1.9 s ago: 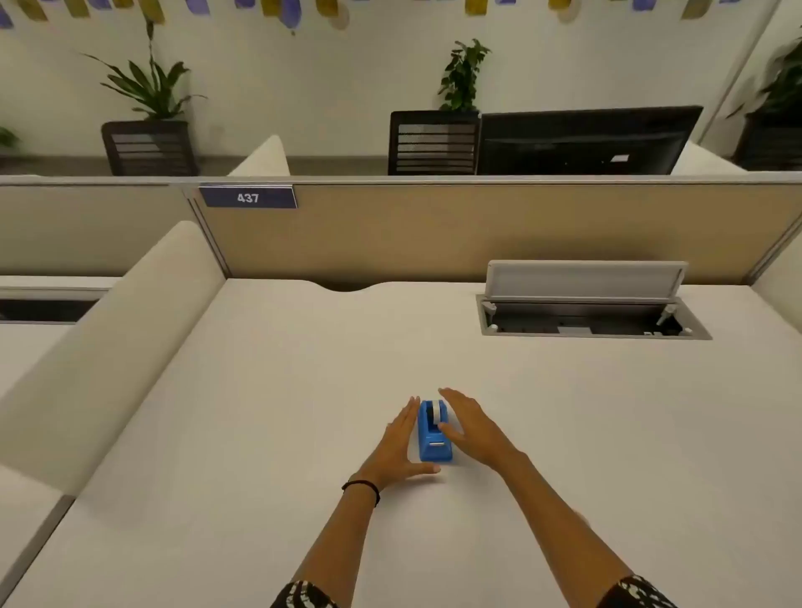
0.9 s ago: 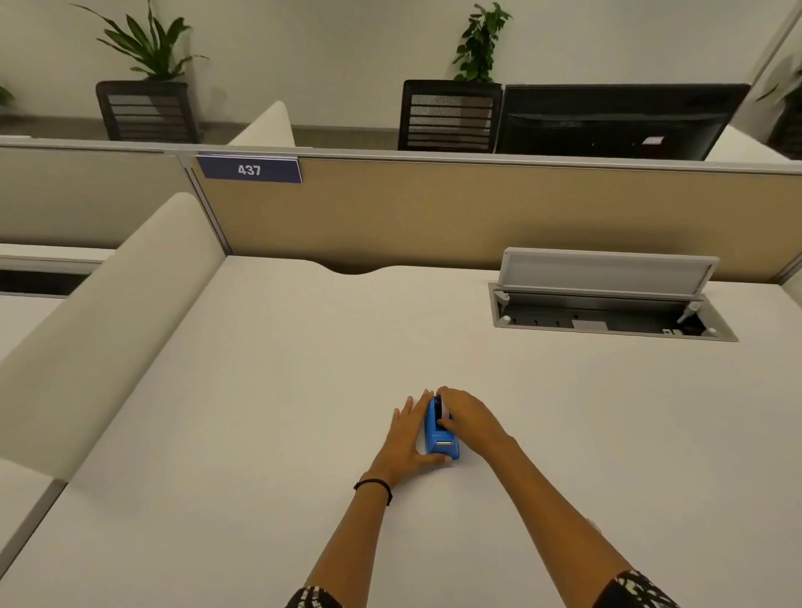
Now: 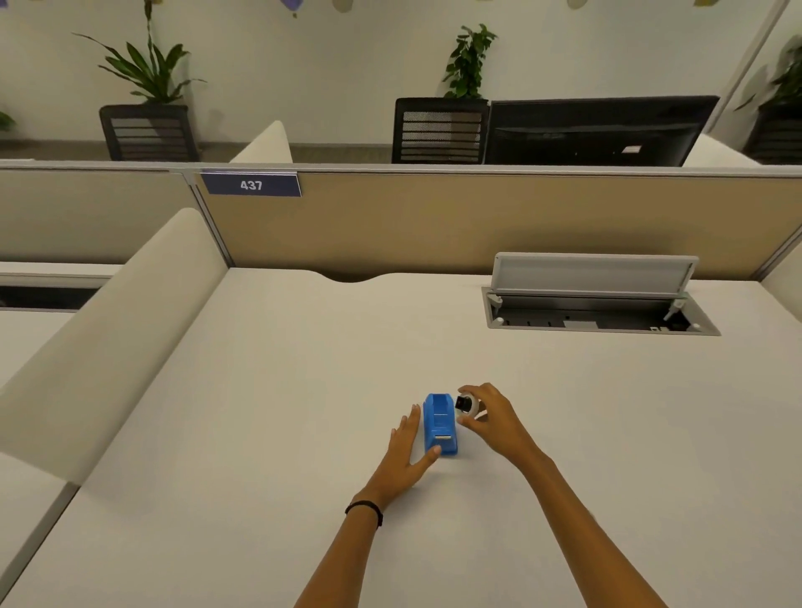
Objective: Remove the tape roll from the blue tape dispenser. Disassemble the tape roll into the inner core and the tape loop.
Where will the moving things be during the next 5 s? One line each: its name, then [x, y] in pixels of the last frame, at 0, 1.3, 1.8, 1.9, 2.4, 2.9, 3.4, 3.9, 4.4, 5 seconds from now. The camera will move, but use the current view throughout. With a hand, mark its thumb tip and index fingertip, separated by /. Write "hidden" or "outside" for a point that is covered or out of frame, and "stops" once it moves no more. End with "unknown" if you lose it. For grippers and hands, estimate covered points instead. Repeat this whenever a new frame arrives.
thin white tape ring: [470, 405] [479, 482] [474, 471] [475, 472] [474, 476] [474, 477] [476, 482] [487, 475] [489, 473] [513, 469]
black plastic inner core: [464, 404] [480, 482] [475, 473] [475, 473] [475, 478] [477, 479] [476, 482] [467, 477] [462, 476] [459, 475]
left hand: [442, 444]/[418, 403] [479, 478]/[485, 469] [472, 468]/[471, 453] [470, 468]/[469, 454] [468, 470]/[470, 459] [472, 472]/[477, 462] [467, 472]/[478, 470] [462, 476]/[463, 465] [458, 473]/[458, 463] [453, 473]/[455, 461]
right hand: [457, 417]/[458, 392] [475, 480]/[478, 467] [478, 475]/[474, 456] [476, 473]/[475, 458] [476, 472]/[477, 466] [478, 471]/[480, 464] [477, 475]/[479, 467] [485, 464]/[483, 464] [495, 470]/[498, 469] [508, 472]/[519, 481]

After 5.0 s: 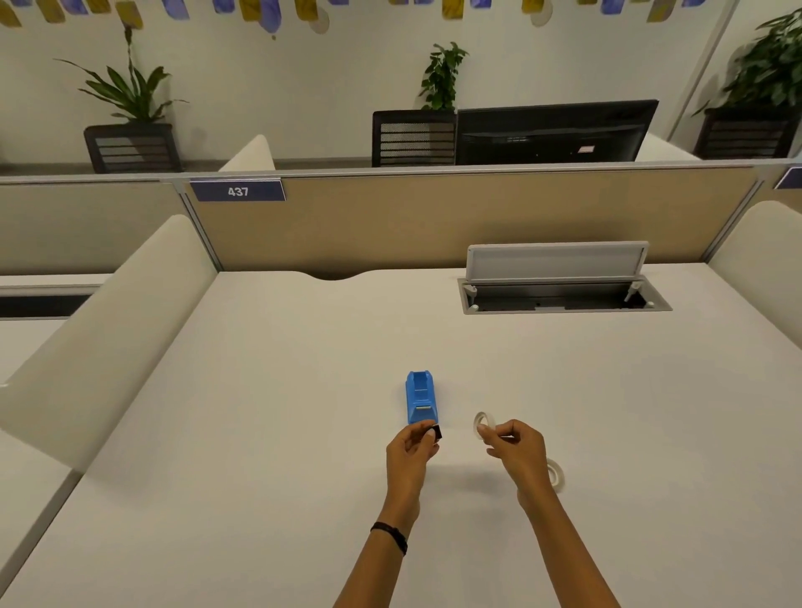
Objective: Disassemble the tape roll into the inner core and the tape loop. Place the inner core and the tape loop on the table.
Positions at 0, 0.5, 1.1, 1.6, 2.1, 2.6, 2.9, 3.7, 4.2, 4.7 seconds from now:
thin white tape ring: [484, 425] [476, 423] [472, 419] [495, 407] [517, 387] [509, 387] stops
black plastic inner core: [436, 432] [424, 434] [414, 440] [427, 445] [431, 442] [433, 443] [432, 442] [428, 444] [430, 446] [440, 460]
left hand: [431, 431]/[432, 420] [417, 430]/[425, 420] [405, 434]/[414, 426] [424, 442]/[429, 435] [429, 442]/[431, 432] [430, 445]/[432, 433] [430, 443]/[432, 433] [425, 446]/[429, 438] [423, 445]/[428, 439] [432, 459]/[439, 451]
right hand: [479, 428]/[489, 435] [481, 423]/[483, 427] [476, 419]/[476, 431] [499, 409]/[499, 418] [519, 389]/[519, 400] [516, 386]/[520, 400] [522, 385]/[527, 392] [517, 395]/[528, 382] [547, 420]/[537, 416] [527, 488]/[533, 455]

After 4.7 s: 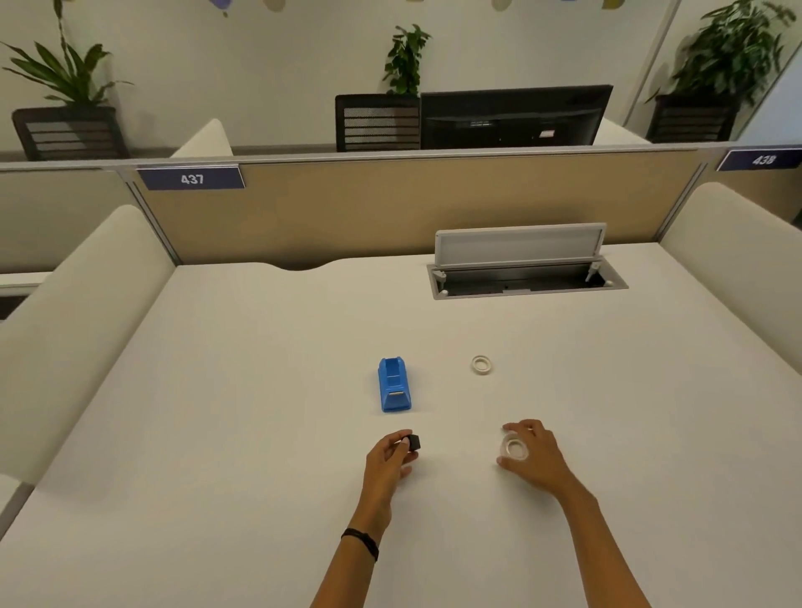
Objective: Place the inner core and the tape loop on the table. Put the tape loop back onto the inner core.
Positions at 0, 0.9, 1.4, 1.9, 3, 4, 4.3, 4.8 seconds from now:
black plastic inner core: [414, 443] [418, 459] [412, 452] [414, 429] [420, 415] stops
thick whitish tape roll: [515, 448] [507, 455] [504, 441] [478, 412] [424, 414] stops
left hand: [406, 442]/[412, 434] [411, 459]/[419, 450] [406, 451]/[413, 442] [410, 429]/[411, 422] [414, 414]/[419, 412] [417, 417]/[417, 407] stops
right hand: [499, 463]/[503, 431] [499, 455]/[492, 446] [496, 440]/[491, 430] [467, 415]/[464, 403] [411, 422]/[418, 388] [410, 421]/[416, 391] [409, 423]/[416, 394] [412, 415]/[417, 395]

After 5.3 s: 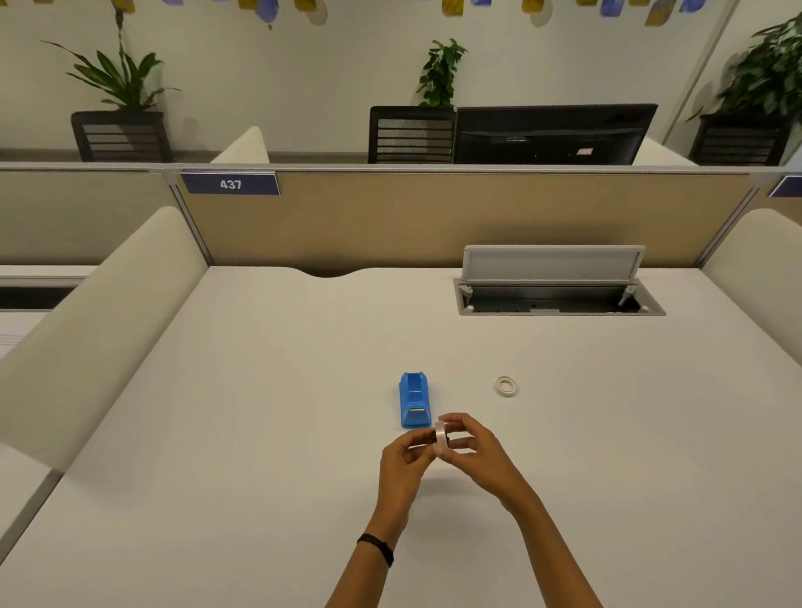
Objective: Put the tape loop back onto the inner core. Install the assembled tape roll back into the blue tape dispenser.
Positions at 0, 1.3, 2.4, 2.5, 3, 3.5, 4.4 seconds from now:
black plastic inner core: [442, 436] [414, 376] [414, 382] stops
thick whitish tape roll: [441, 436] [416, 374] [415, 381] stops
left hand: [438, 442]/[435, 428] [423, 420]/[399, 374] [424, 420]/[402, 374] [424, 420]/[402, 374] [424, 420]/[403, 373] [431, 415]/[412, 367] [430, 417]/[413, 370]
right hand: [432, 443]/[437, 418] [411, 385]/[411, 362] [409, 390]/[410, 369] [409, 390]/[411, 368] [410, 378]/[412, 375] [414, 369]/[413, 371] [413, 391]/[419, 385]

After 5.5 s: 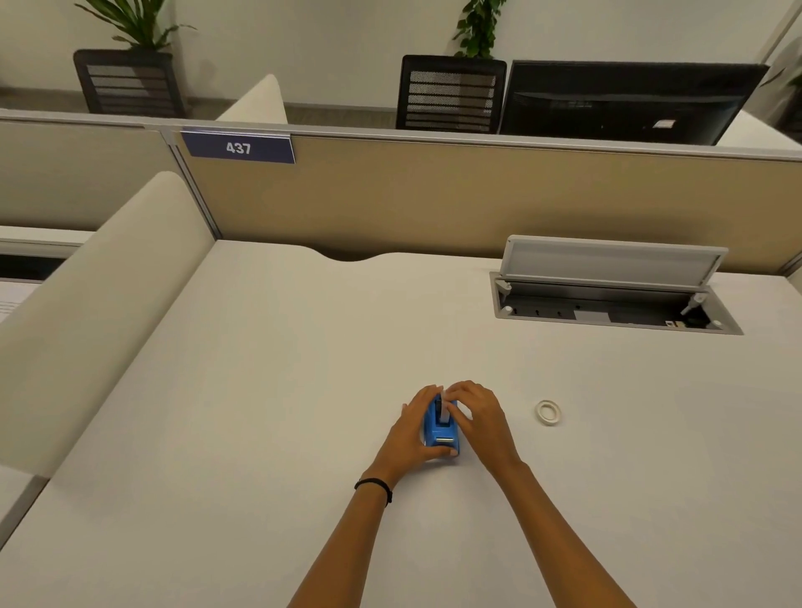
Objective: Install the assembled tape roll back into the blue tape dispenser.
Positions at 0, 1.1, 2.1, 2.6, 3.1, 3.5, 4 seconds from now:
black plastic inner core: [442, 411] [442, 408] [443, 409] [442, 408] [443, 406] [442, 402] [443, 372]
thick whitish tape roll: [445, 409] [445, 406] [445, 408] [445, 407] [446, 404] [447, 401] [448, 374]
right hand: [448, 404]/[446, 398] [441, 413]/[444, 396] [453, 391]/[450, 396] [448, 389]/[444, 374] [439, 417]/[439, 387] [438, 418]/[438, 388] [437, 387]/[439, 362]

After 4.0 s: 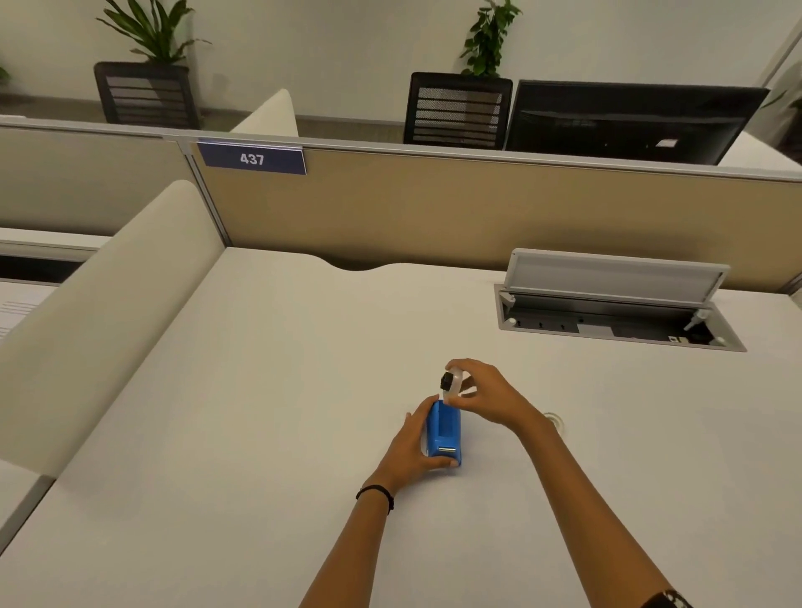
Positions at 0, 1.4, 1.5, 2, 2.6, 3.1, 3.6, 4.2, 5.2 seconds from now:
black plastic inner core: [447, 381] [450, 409] [453, 408] [449, 407] [446, 414] stops
thick whitish tape roll: [452, 384] [451, 405] [453, 404] [448, 406] [447, 411] stops
left hand: [464, 456]/[443, 397] [454, 410]/[451, 398] [456, 412]/[455, 396] [465, 441]/[439, 386] [460, 456]/[439, 395] stops
right hand: [441, 396]/[443, 371] [448, 406]/[454, 402] [450, 405]/[452, 401] [444, 412]/[443, 390] [443, 419]/[437, 395] [443, 418]/[441, 402] [448, 407]/[448, 412] [451, 419]/[452, 418] [441, 432]/[444, 419]

